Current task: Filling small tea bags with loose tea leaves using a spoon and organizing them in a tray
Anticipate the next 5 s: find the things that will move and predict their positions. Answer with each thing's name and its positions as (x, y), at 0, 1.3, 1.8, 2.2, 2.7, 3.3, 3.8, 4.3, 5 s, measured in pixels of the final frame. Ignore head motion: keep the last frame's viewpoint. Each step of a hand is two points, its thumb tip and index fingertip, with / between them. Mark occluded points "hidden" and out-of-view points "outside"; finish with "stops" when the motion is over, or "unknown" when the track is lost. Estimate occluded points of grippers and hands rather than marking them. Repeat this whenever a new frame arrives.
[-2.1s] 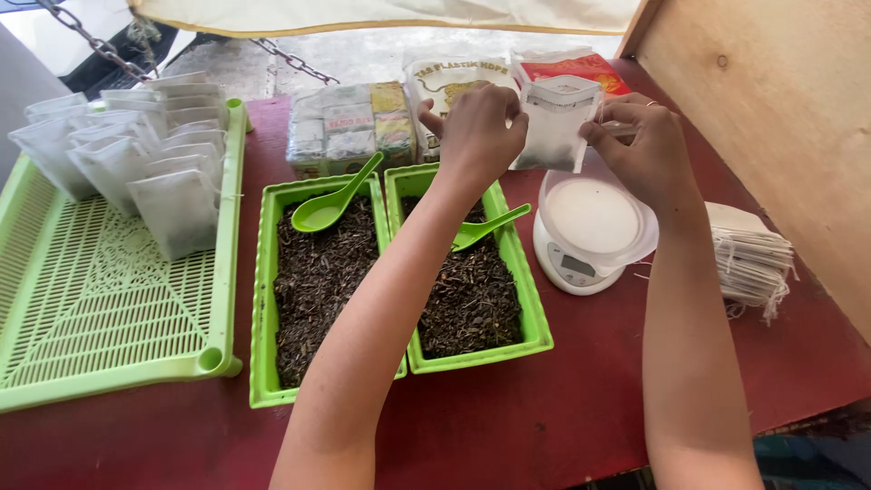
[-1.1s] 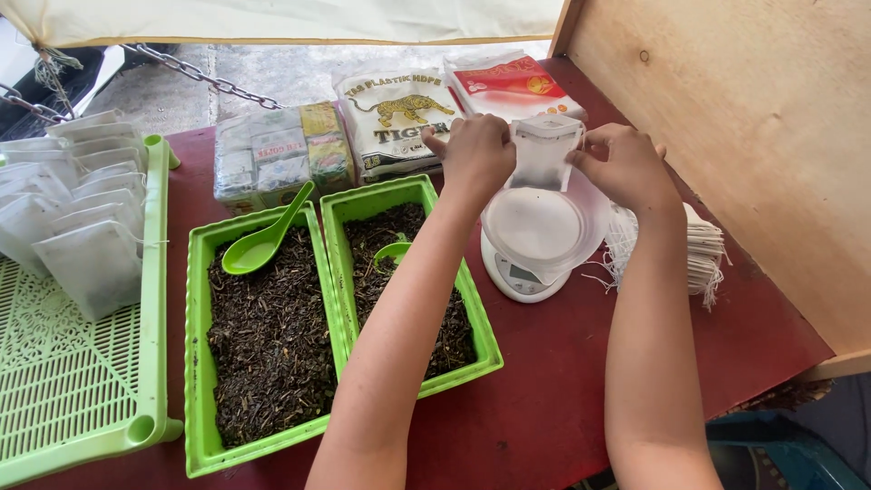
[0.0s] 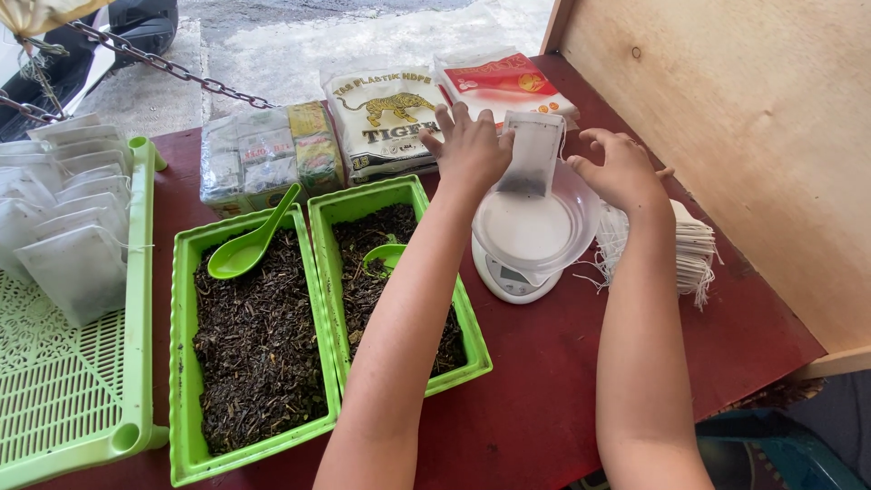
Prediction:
filled white tea bag: (529, 155) (535, 152) (535, 159) (539, 142) (476, 129) (296, 132) (132, 187) (6, 238) outside
left hand: (510, 131)/(487, 128) (532, 147)/(508, 140) (507, 146)/(504, 143) (502, 136)/(501, 145) (439, 118)/(440, 123) (270, 130)/(269, 134) (109, 186)/(108, 193) outside outside
right hand: (570, 162)/(580, 137) (549, 162)/(556, 143) (548, 162)/(553, 145) (567, 137)/(571, 131) (505, 125)/(506, 112) (315, 126)/(329, 124) (154, 180)/(168, 180) (27, 230)/(44, 235) outside

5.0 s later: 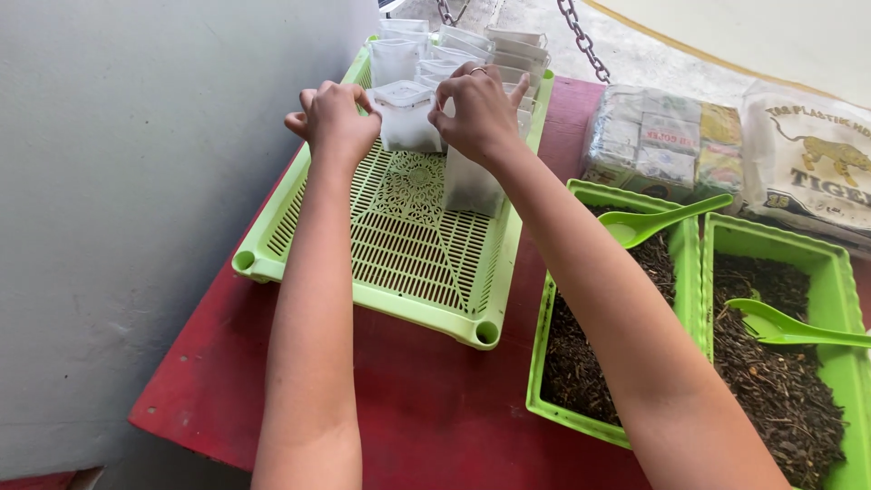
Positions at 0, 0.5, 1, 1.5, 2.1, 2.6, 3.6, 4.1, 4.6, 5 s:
filled white tea bag: (407, 117) (386, 99) stops
left hand: (360, 112)/(376, 114) (341, 90)/(359, 96) (355, 85)/(349, 75) (367, 91)/(355, 73) (507, 136)/(494, 106) (718, 240)/(694, 223) outside outside outside outside
right hand: (430, 116)/(437, 114) (407, 94)/(413, 92) (415, 87)/(421, 73) (432, 106)/(432, 71) (517, 158)/(515, 133) (707, 261)/(704, 232) outside outside outside outside

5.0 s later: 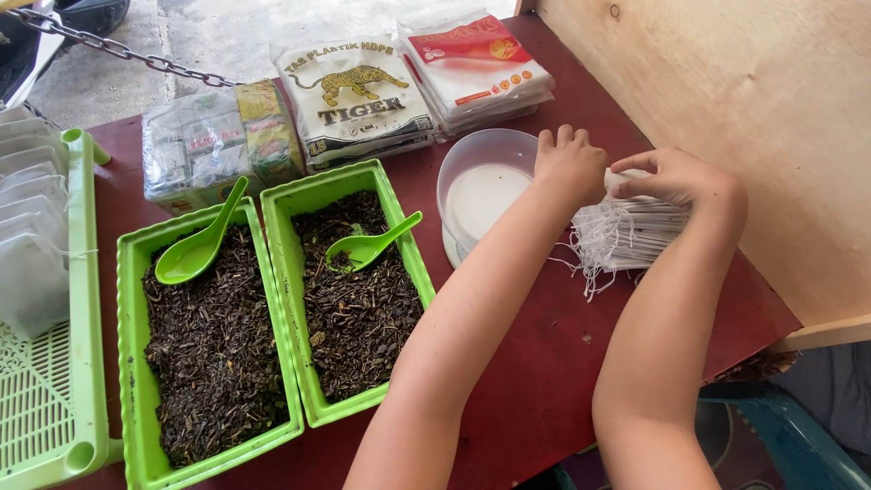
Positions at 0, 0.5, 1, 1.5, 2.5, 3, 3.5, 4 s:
empty white drawstring tea bag: (626, 182) (626, 181) (640, 170) (612, 133) (260, 240) (174, 280) (157, 346) (182, 355)
left hand: (598, 186)/(596, 168) (603, 189)/(608, 176) (612, 162)/(603, 157) (583, 129)/(589, 134) (265, 200)/(272, 218) (183, 230)/(177, 242) (195, 278)/(188, 297) (251, 278)/(232, 292)
right hand: (614, 195)/(609, 173) (612, 189)/(610, 181) (620, 151)/(624, 137) (620, 111)/(619, 101) (276, 179)/(272, 175) (224, 219)/(236, 212) (211, 273)/(218, 244) (212, 290)/(231, 272)

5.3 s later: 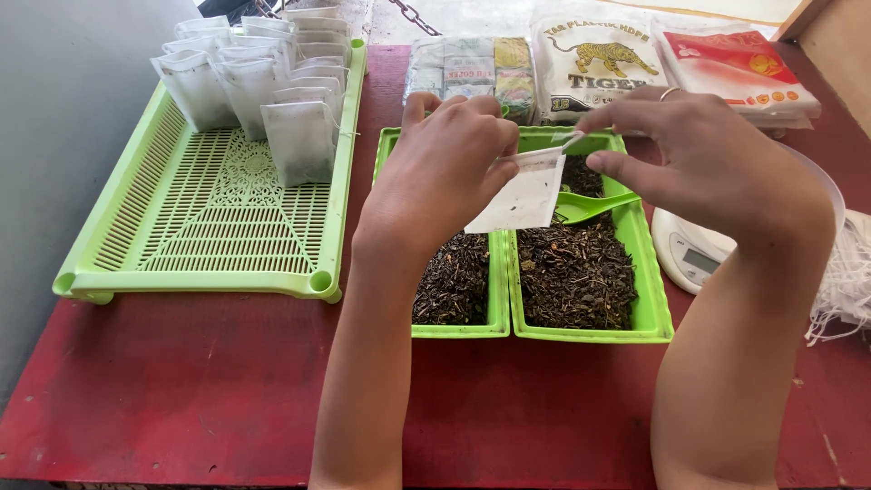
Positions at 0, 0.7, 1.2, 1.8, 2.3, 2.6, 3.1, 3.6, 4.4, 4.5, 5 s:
empty white drawstring tea bag: (520, 191) (539, 192) (532, 202) (550, 166) (547, 180) (540, 185) (542, 169) (530, 175) (535, 177) (537, 167) (548, 144)
left hand: (517, 166)/(501, 171) (523, 157)/(509, 174) (530, 156)/(511, 178) (531, 144)/(498, 130) (517, 146)/(506, 158) (509, 142)/(516, 155) (528, 141)/(518, 144) (520, 127)/(513, 143) (534, 130)/(523, 143) (537, 128)/(523, 142) (506, 116)/(504, 126)
right hand: (591, 161)/(578, 135) (560, 148)/(551, 143) (538, 172)/(530, 164) (547, 146)/(558, 134) (529, 158)/(543, 146) (527, 158)/(532, 143) (536, 148)/(550, 143) (565, 131)/(544, 126) (562, 146)/(541, 117) (562, 141)/(543, 118) (586, 118)/(589, 98)

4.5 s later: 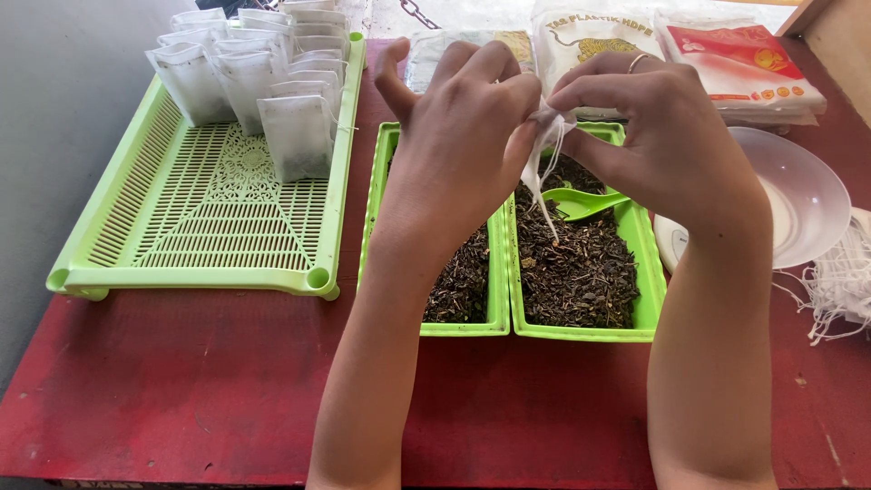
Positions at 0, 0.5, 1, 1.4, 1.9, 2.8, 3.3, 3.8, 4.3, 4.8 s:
empty white drawstring tea bag: (539, 161) (550, 137) (545, 148) (560, 129) (559, 148) (553, 141) (557, 162) (553, 126) (557, 113) (572, 77)
left hand: (539, 120)/(524, 135) (507, 108)/(505, 118) (527, 114)/(520, 130) (541, 111)/(524, 105) (566, 126)/(539, 139) (531, 113)/(519, 134) (553, 115)/(534, 139) (542, 138)/(527, 141) (525, 115)/(526, 129) (521, 93)/(519, 102)
right hand: (564, 134)/(545, 110) (589, 110)/(592, 89) (571, 125)/(567, 113) (596, 112)/(585, 92) (562, 124)/(554, 109) (574, 113)/(576, 104) (565, 125)/(553, 111) (576, 99)/(576, 84) (571, 111)/(583, 97) (583, 81)/(606, 18)

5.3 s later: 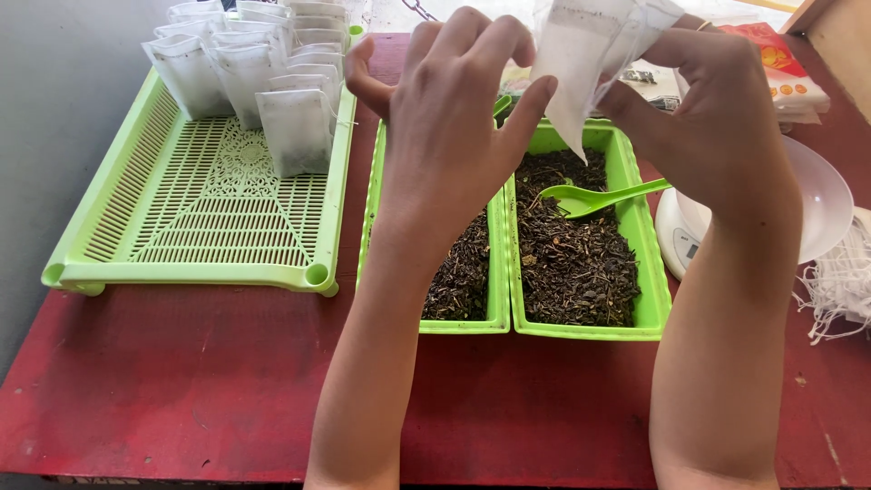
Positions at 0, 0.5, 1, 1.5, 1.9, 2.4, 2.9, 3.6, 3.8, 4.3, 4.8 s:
empty white drawstring tea bag: (581, 65) (583, 65) (574, 60) (582, 60) (596, 59) (581, 74) (587, 89) (565, 119) (587, 113) (591, 114) (573, 126)
left hand: (550, 81)/(525, 72) (567, 83)/(528, 78) (524, 79)/(516, 88) (534, 75)/(529, 86) (543, 90)/(525, 97) (524, 99)/(510, 123) (605, 154)/(585, 56) (520, 158)/(507, 186) (517, 186)/(512, 200) (562, 176)/(539, 159) (524, 185)/(498, 207)
right hand: (585, 81)/(578, 52) (584, 86)/(583, 60) (600, 69)/(598, 52) (569, 103)/(569, 76) (580, 100)/(586, 91) (590, 97)/(606, 75) (607, 110)/(619, 101) (620, 89)/(626, 68) (642, 76)/(649, 46) (637, 92)/(660, 60) (643, 90)/(643, 73)

